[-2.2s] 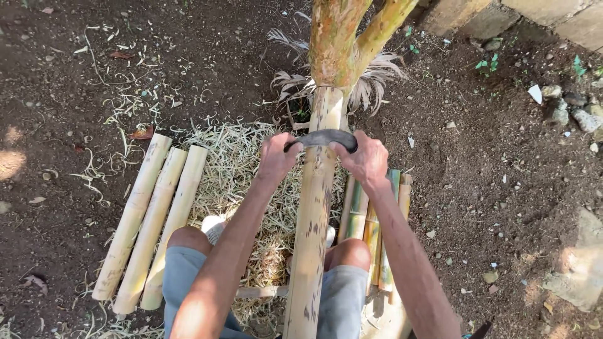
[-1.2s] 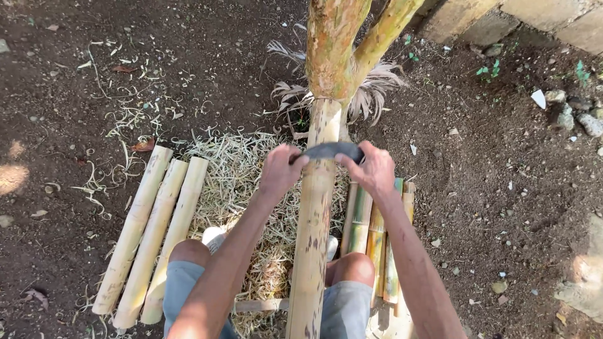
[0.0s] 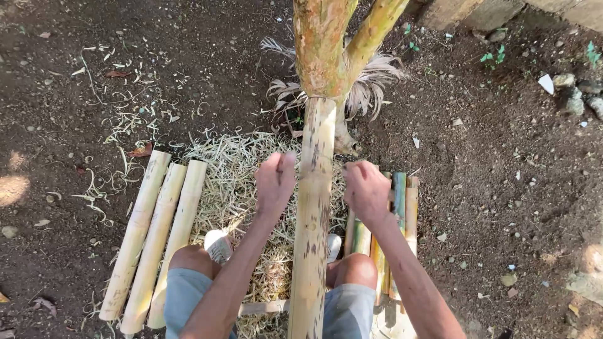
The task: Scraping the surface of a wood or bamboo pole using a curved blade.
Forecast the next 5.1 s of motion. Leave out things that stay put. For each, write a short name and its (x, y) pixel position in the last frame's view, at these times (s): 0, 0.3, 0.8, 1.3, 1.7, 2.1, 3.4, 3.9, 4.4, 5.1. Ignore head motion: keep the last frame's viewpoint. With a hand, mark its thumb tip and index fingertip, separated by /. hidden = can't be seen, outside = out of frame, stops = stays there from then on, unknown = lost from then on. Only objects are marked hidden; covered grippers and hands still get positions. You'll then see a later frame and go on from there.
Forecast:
curved metal sickle blade: (325, 157) (325, 159) (325, 158) (324, 134) (324, 119) (322, 155) (323, 150) (327, 120) (324, 157) (324, 118)
left hand: (291, 157)/(288, 175) (301, 136)/(304, 142) (279, 122)/(280, 132) (272, 102)/(281, 115) (278, 92)/(276, 94) (268, 129)/(272, 139) (267, 125)/(274, 137) (275, 95)/(277, 100) (272, 136)/(281, 144) (278, 92)/(282, 99)
right hand: (346, 171)/(347, 169) (333, 170)/(338, 153) (382, 127)/(378, 127) (380, 103)/(375, 107) (368, 94)/(367, 101) (371, 121)/(365, 122) (368, 118)/(370, 117) (370, 92)/(373, 104) (374, 122)/(371, 119) (379, 84)/(374, 90)

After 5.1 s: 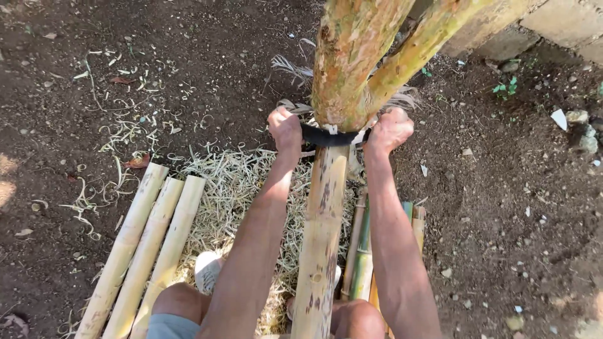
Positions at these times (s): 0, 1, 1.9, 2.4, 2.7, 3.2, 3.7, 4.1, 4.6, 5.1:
curved metal sickle blade: (334, 139) (334, 151) (324, 175) (333, 138) (326, 164) (329, 175) (336, 136) (324, 209) (329, 227) (332, 211)
long scraped bamboo pole: (320, 240) (320, 240) (320, 240) (320, 240) (320, 240) (320, 240) (320, 240) (320, 240) (304, 259) (308, 248)
left hand: (288, 110)/(291, 117) (281, 131)/(285, 137) (268, 137)/(272, 150) (284, 102)/(285, 107) (268, 136)/(274, 147) (276, 147)/(282, 159) (286, 108)/(286, 112) (281, 195)/(285, 203) (321, 288)/(294, 256) (280, 193)/(285, 199)
right hand: (396, 109)/(389, 114) (395, 111)/(392, 111) (376, 144)/(372, 147) (385, 110)/(381, 117) (383, 130)/(374, 140) (381, 139)/(375, 142) (388, 114)/(384, 112) (375, 176)/(371, 175) (389, 202)/(384, 209) (388, 183)/(383, 189)

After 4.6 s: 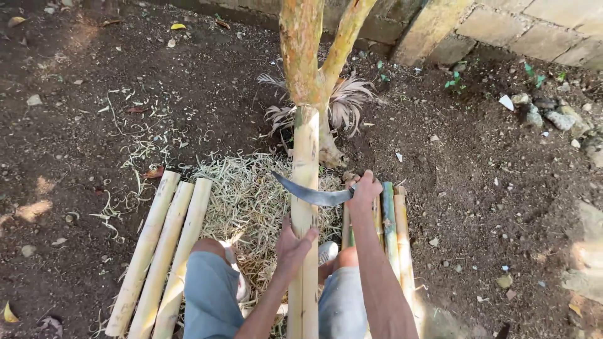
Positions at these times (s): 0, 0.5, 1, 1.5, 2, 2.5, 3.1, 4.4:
curved metal sickle blade: (323, 198) (322, 178) (318, 152) (318, 127) (314, 160) (319, 136) (317, 147) (317, 158)
long scraped bamboo pole: (304, 222) (311, 211) stops
left hand: (318, 231)/(295, 213) (278, 159)/(283, 165) (276, 128)/(277, 138) (277, 107)/(276, 112) (273, 134)/(276, 139) (278, 106)/(282, 114) (274, 121)/(277, 129) (273, 144)/(279, 151)
right hand: (369, 170)/(366, 176) (367, 157)/(364, 163) (358, 129)/(353, 130) (358, 108)/(354, 111) (354, 137)/(349, 139) (357, 118)/(353, 120) (357, 125)/(352, 129) (355, 131)/(354, 128)

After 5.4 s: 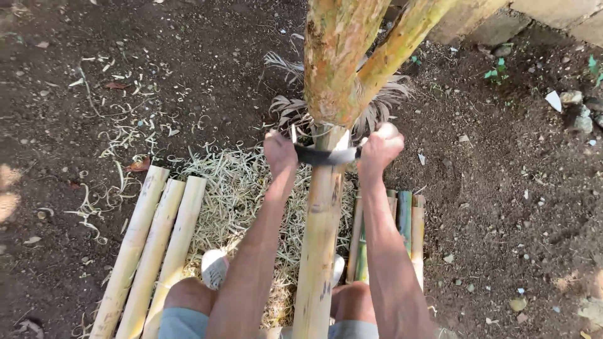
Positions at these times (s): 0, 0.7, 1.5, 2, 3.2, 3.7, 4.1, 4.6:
curved metal sickle blade: (329, 157) (334, 133) (315, 209) (319, 214) (328, 128) (322, 171) (323, 152) (328, 128)
long scraped bamboo pole: (319, 234) (319, 234) (312, 252) (310, 261) (316, 234) stops
left hand: (277, 132)/(286, 141) (286, 106)/(287, 109) (314, 281)/(315, 259) (320, 275)/(297, 252) (278, 97)/(277, 103) (267, 133)/(277, 145) (269, 114)/(280, 124) (278, 95)/(282, 102)
right hand: (381, 131)/(381, 128) (390, 97)/(389, 103) (370, 178)/(363, 177) (373, 184)/(368, 189) (378, 102)/(376, 106) (371, 145)/(363, 147) (372, 125)/(364, 128) (377, 98)/(368, 103)

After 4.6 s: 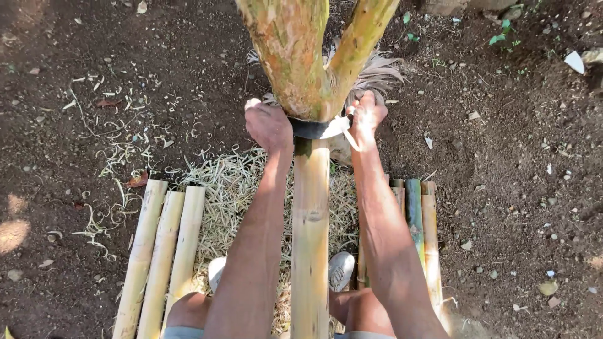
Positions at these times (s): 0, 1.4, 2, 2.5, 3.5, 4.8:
curved metal sickle blade: (318, 130) (320, 150) (319, 156) (323, 159) (318, 152) (309, 173)
left hand: (260, 103)/(266, 109) (261, 129)/(269, 134) (261, 140)/(270, 145) (271, 140)/(278, 149) (261, 137)/(272, 141) (261, 167)/(271, 170)
right hand: (368, 92)/(360, 98) (371, 115)/(369, 114) (370, 110)/(365, 109) (379, 117)/(379, 117) (374, 108)/(366, 111) (356, 125)/(355, 125)

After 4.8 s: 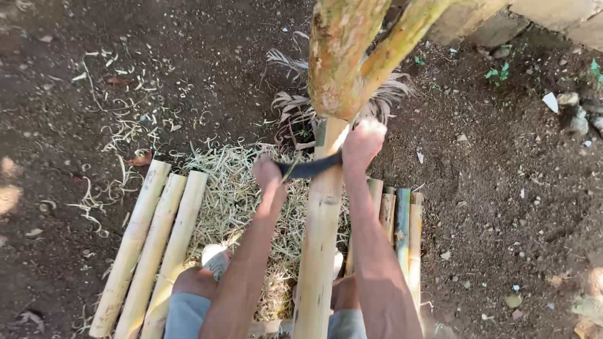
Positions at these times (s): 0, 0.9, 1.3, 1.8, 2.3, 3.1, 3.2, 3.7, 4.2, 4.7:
curved metal sickle blade: (314, 167) (317, 206) (321, 183) (325, 149) (326, 144) (331, 146) (331, 141) (324, 190) (326, 158) (324, 150)
long scraped bamboo pole: (320, 231) (309, 244) (314, 235) stops
left hand: (269, 157)/(278, 162) (295, 249)/(286, 238) (278, 152)/(274, 156) (274, 117)/(278, 125) (276, 108)/(282, 120) (280, 116)/(288, 124) (284, 111)/(287, 118) (273, 160)/(282, 171) (271, 132)/(282, 141) (272, 121)/(280, 133)
right hand: (362, 127)/(361, 128) (373, 175)/(365, 176) (370, 155)/(363, 154) (375, 121)/(368, 123) (372, 123)/(368, 125) (383, 123)/(376, 123) (377, 121)/(380, 123) (376, 161)/(369, 161) (376, 125)/(374, 124) (371, 122)/(367, 119)

